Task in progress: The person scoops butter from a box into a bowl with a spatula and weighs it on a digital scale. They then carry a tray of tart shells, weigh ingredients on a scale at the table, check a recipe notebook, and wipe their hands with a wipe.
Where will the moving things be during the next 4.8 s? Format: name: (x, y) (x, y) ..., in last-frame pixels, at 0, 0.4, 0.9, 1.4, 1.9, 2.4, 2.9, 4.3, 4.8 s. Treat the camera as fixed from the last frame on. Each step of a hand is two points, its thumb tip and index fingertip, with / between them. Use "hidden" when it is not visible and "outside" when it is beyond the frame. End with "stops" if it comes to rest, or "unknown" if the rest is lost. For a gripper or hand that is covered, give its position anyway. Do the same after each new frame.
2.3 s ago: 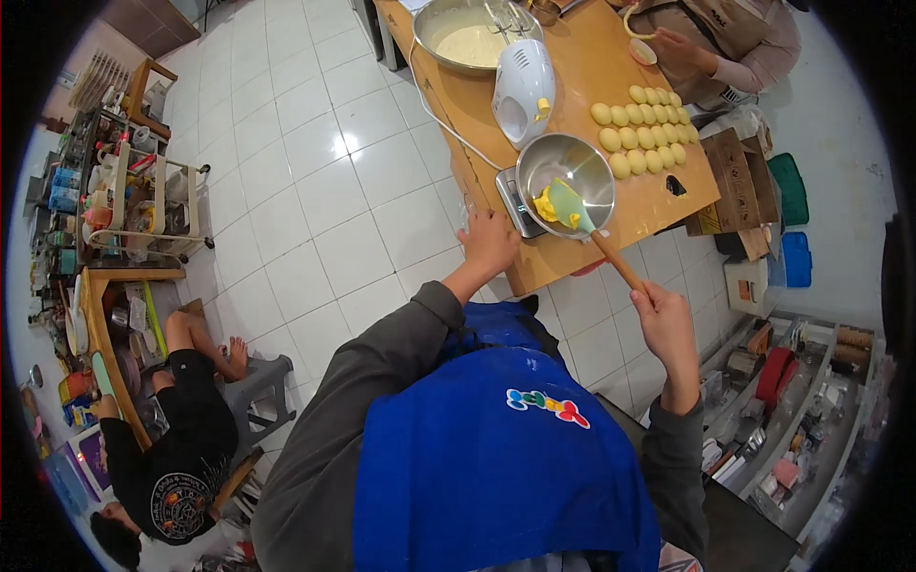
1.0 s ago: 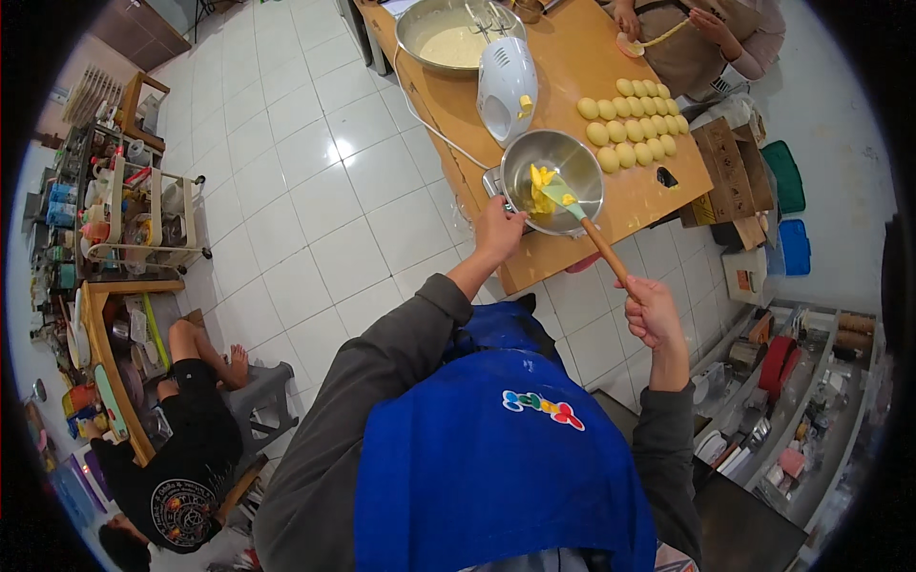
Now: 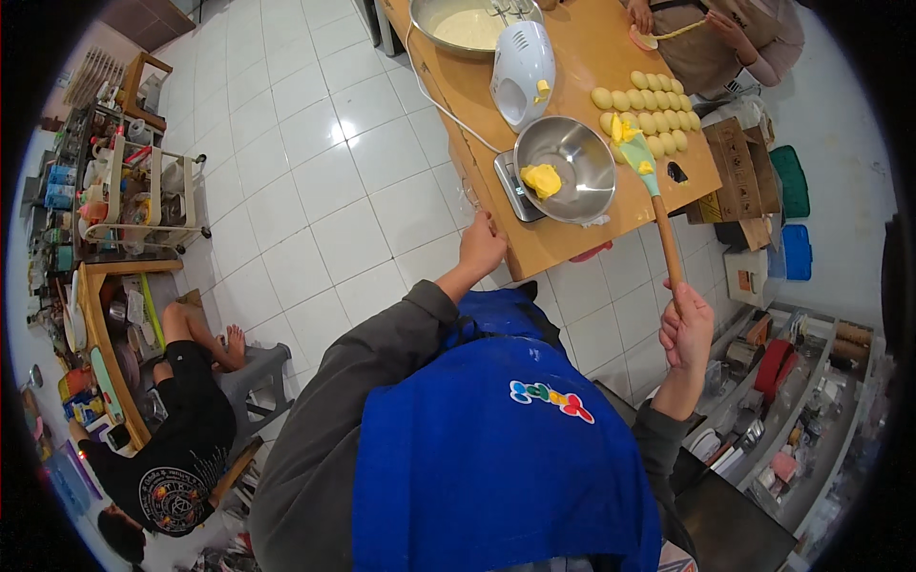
green spatula with wooden handle: (660, 212) (655, 213) (650, 215) (745, 251) (781, 347) (790, 310) (790, 250) (755, 205) (755, 205)
left hand: (499, 233)/(486, 215) (507, 248)/(504, 220) (505, 250)/(504, 220) (472, 264)/(465, 246) (570, 304)/(555, 296) (686, 288)/(680, 283) (738, 267)/(731, 257) (740, 234)/(730, 222) (737, 213)/(732, 200)

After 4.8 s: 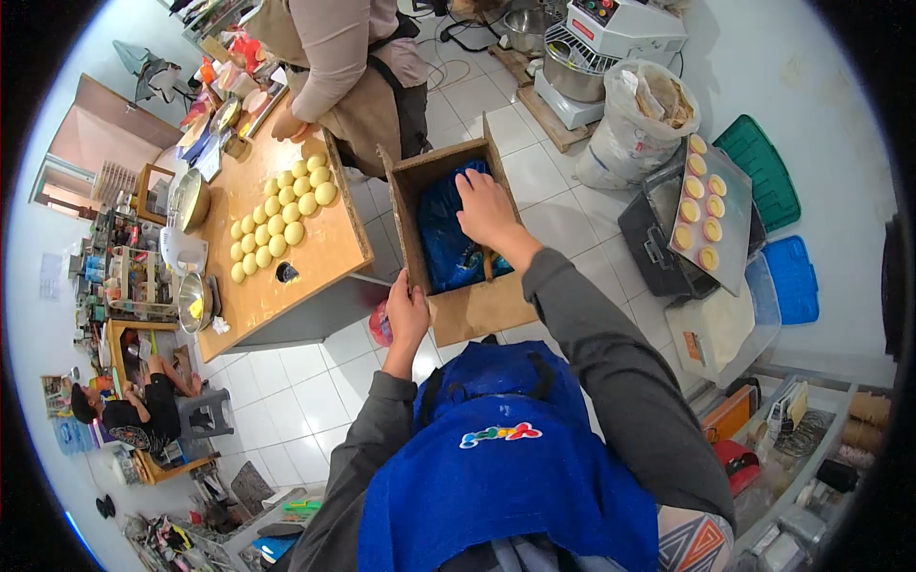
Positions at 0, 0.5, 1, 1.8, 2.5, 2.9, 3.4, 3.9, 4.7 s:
cardboard butter box: (458, 232) (459, 235) (460, 233) (459, 220) (432, 234) stops
metal tray of tart shells: (711, 213) (711, 213) (711, 213) (711, 213) (711, 213) (717, 213) (710, 217) (723, 232) (583, 269)
blue plastic liner: (454, 236) (454, 234) (476, 212) hidden hidden hidden hidden hidden hidden
left hand: (417, 287)/(405, 270) (434, 292)/(413, 269) (476, 298)/(460, 275) (469, 294)/(452, 273) (654, 231)/(646, 228) (665, 216)/(654, 219) (656, 219)/(649, 229) (664, 241)/(654, 254) (474, 346)/(482, 358)
right hand: (467, 205)/(464, 175) (473, 234)/(473, 231) (487, 213)/(496, 198) (498, 292)/(503, 277) (725, 296)/(726, 296) (737, 282)/(737, 289) (735, 287)/(724, 302) (745, 322)/(732, 334) (678, 343)/(667, 352)

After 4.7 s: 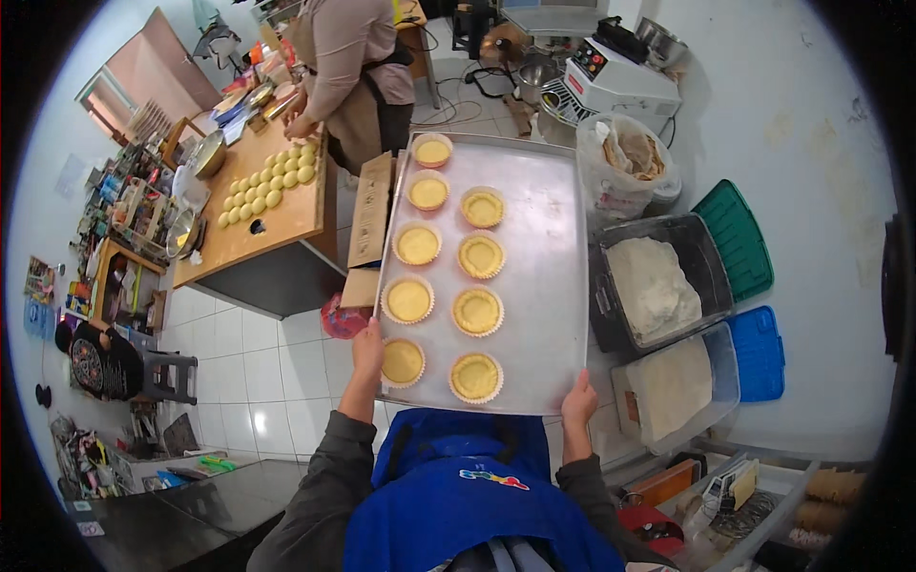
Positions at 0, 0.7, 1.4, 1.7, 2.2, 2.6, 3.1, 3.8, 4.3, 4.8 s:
metal tray of tart shells: (484, 272) (400, 253) (394, 248) (393, 251) (393, 253) (397, 254) (307, 205) stops
left hand: (370, 319)/(380, 337) (320, 302)/(325, 308) (312, 348)/(326, 357) (317, 362)/(330, 363) (354, 361)/(350, 356) (353, 359)/(346, 361) (359, 376)/(351, 381) (344, 506)/(350, 509) (299, 469)/(306, 472) (254, 470)/(256, 469)
right hand: (583, 369)/(575, 382) (500, 319)/(498, 340) (496, 305)/(493, 326) (495, 303)/(494, 321) (498, 305)/(497, 324) (496, 307)/(498, 327) (507, 302)/(517, 306) (300, 348)/(300, 348) (221, 341)/(223, 336) (163, 298)/(166, 298)

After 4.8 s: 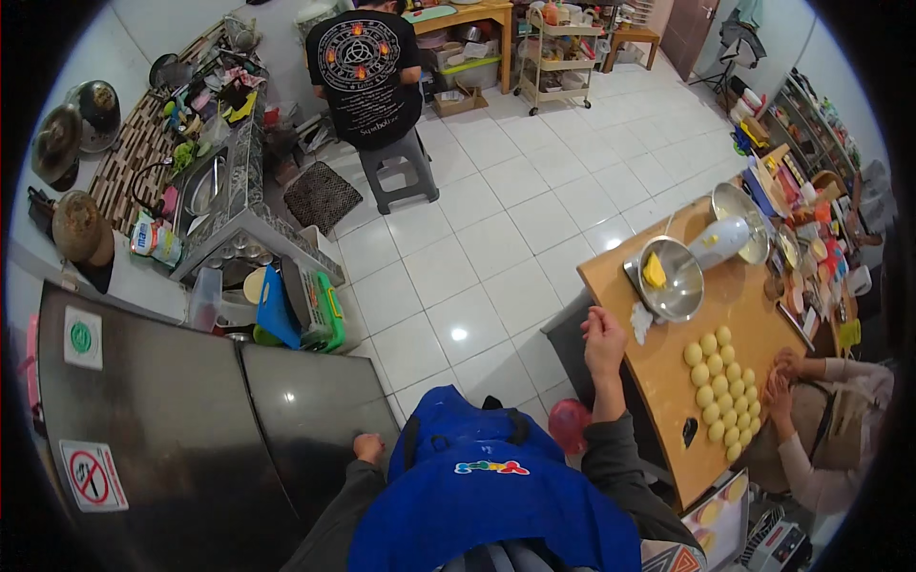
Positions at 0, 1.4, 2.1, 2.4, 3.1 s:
left hand: (378, 435)/(380, 438) (465, 189)/(463, 190) (626, 128)/(621, 129) (670, 161)/(666, 159) (719, 180)/(719, 181)
right hand: (591, 314)/(589, 311) (639, 163)/(638, 171) (676, 152)/(673, 157) (684, 164)/(680, 168) (692, 162)/(688, 164)

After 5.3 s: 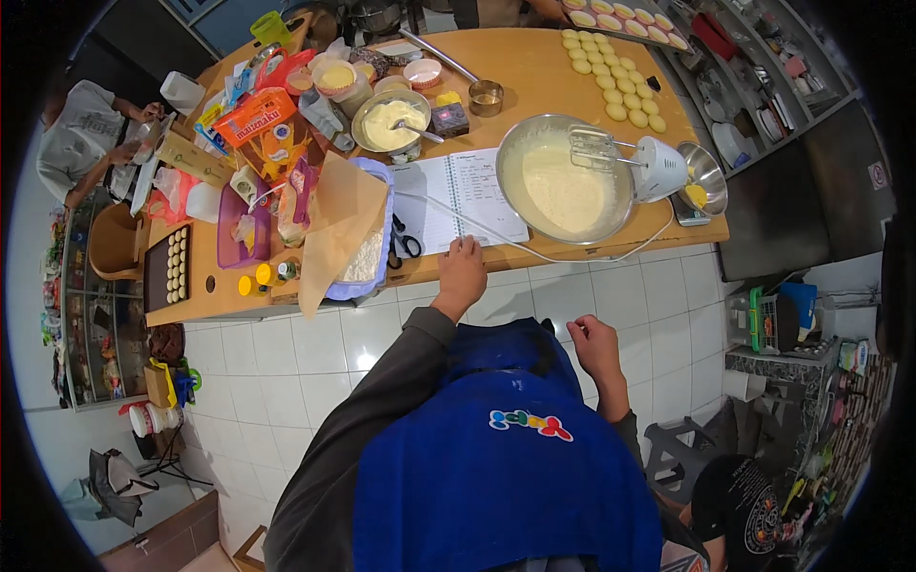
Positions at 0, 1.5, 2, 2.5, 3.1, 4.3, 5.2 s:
left hand: (479, 266)/(475, 243) (481, 271)/(476, 244) (478, 262)/(464, 249) (475, 261)/(461, 252) (490, 239)/(470, 234) (489, 227)/(471, 205) (489, 227)/(464, 205)
right hand: (570, 325)/(576, 327) (666, 269)/(684, 262) (715, 215)/(710, 219) (702, 212)/(692, 210) (708, 209)/(701, 212) stops

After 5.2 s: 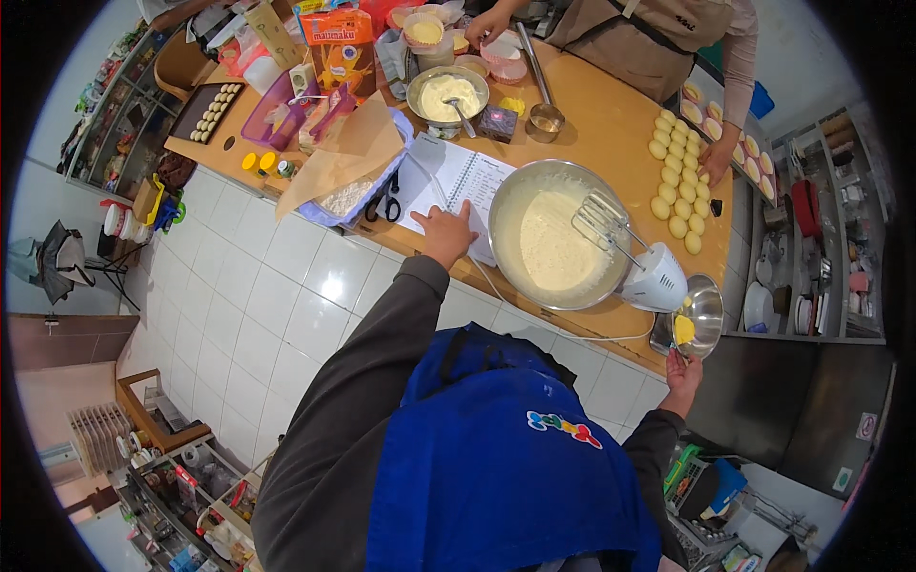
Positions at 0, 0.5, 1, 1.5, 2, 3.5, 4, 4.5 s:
small steel bowl: (698, 316) (698, 317) (689, 316) (675, 308) (669, 295) (664, 297) (711, 300) (712, 283)
lump of yellow butter: (684, 329) (684, 330) (674, 329) (665, 323) (658, 312) (653, 313) (699, 314) (700, 297)
left hand: (475, 235)/(466, 203) (474, 236)/(465, 204) (468, 238)/(461, 203) (456, 230)/(452, 198) (447, 221)/(445, 203) (466, 303)/(450, 277) (470, 364)/(447, 350) (486, 365)/(461, 353)
right hand: (690, 353)/(684, 351) (688, 351)/(680, 348) (682, 351)/(675, 345) (692, 353)/(678, 348) (573, 425)/(567, 431) (685, 345)/(680, 340) (719, 341)/(718, 334) (716, 320)/(712, 313)

